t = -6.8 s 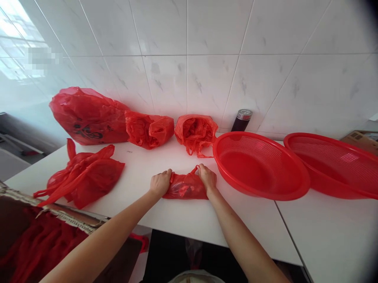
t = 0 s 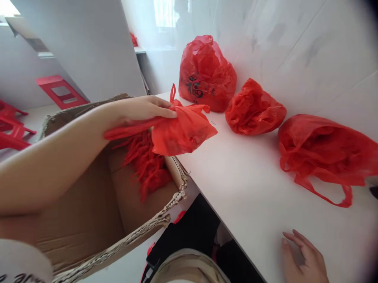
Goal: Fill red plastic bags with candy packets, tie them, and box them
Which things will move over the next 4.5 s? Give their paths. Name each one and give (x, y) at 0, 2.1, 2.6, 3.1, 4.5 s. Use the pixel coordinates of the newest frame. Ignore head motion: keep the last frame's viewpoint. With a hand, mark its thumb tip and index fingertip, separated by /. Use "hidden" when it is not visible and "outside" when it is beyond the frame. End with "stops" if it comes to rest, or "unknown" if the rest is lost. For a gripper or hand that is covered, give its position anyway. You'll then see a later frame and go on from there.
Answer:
right hand: (286, 241)/(286, 235) (208, 213)/(208, 193) (180, 206)/(174, 191) (181, 203)/(176, 188) (184, 203)/(176, 187)

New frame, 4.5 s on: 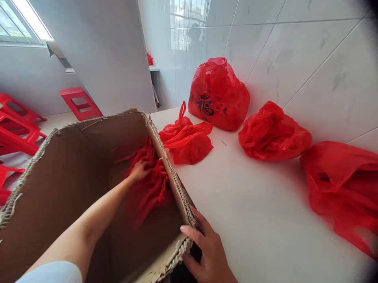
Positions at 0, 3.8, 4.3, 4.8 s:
left hand: (152, 171)/(151, 166) (144, 154)/(144, 154) (163, 225)/(165, 224) unknown

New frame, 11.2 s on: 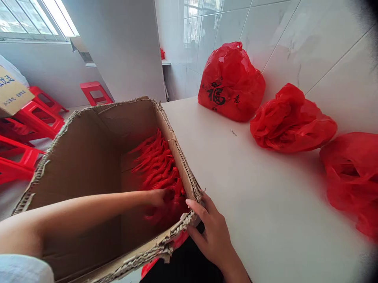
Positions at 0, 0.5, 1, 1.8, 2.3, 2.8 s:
right hand: (190, 223)/(187, 202) (182, 229)/(185, 200) outside outside outside unknown

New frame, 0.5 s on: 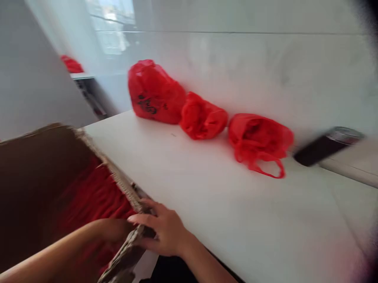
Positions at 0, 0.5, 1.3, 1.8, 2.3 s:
empty red plastic bag: hidden hidden (266, 153) (291, 144) (344, 225)
right hand: (133, 251)/(130, 221) (256, 152)/(257, 142) (262, 157)/(260, 154) (297, 140)/(285, 143) outside

